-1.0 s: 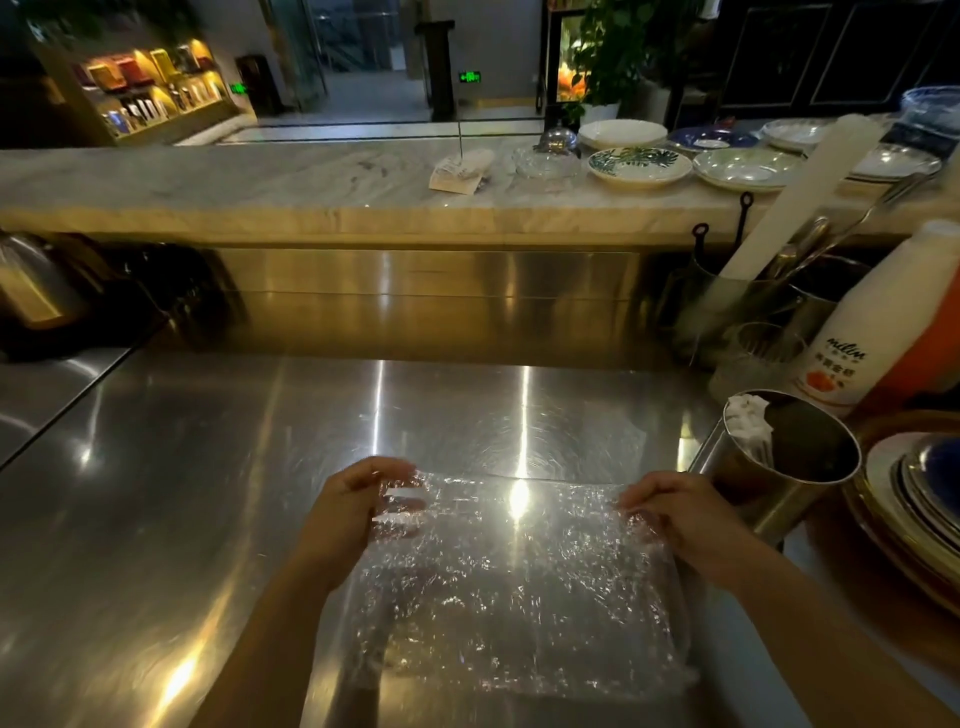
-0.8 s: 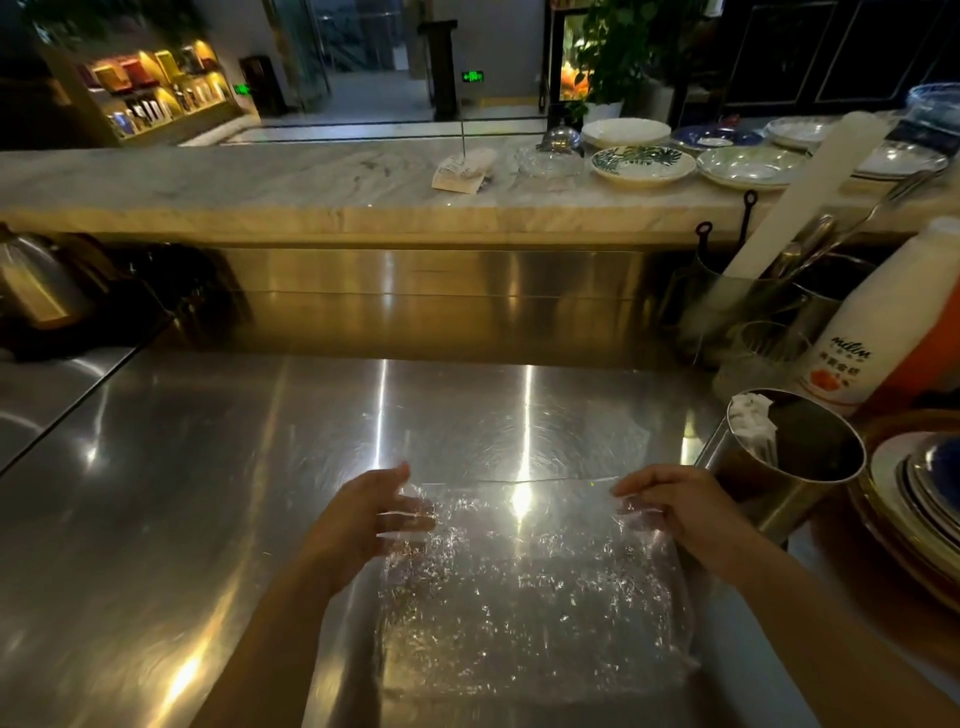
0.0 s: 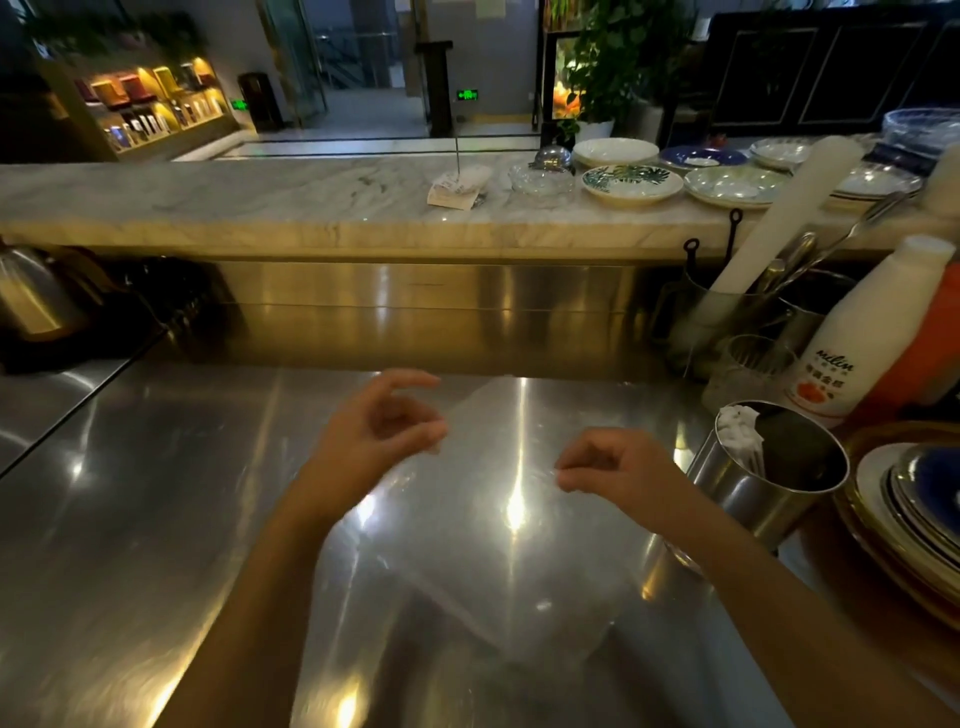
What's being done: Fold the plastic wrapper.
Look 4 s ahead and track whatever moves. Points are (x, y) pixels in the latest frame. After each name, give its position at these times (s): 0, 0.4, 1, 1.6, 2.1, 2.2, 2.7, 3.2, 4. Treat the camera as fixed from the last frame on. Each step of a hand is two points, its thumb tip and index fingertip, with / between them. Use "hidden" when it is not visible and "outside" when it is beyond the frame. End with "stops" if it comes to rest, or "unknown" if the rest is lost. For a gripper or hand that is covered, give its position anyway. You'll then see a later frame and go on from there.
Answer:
clear plastic wrapper: (502, 525) (547, 470) (531, 473) (548, 485) (556, 572) (570, 587) (571, 597) (547, 565) (561, 538)
left hand: (448, 420)/(442, 383) (501, 459)/(494, 421) (473, 467)/(464, 456) (468, 471)/(478, 466) (434, 512)/(456, 501) (414, 497)/(434, 483) (559, 520)/(571, 530) (510, 499)/(512, 501) (523, 532)/(517, 505)
right hand: (556, 477)/(555, 469) (606, 445)/(609, 437) (612, 469)/(604, 454) (620, 490)/(599, 478) (610, 497)/(610, 497) (608, 498)/(597, 483) (568, 506)/(569, 503) (590, 497)/(587, 478) (584, 518)/(583, 502)

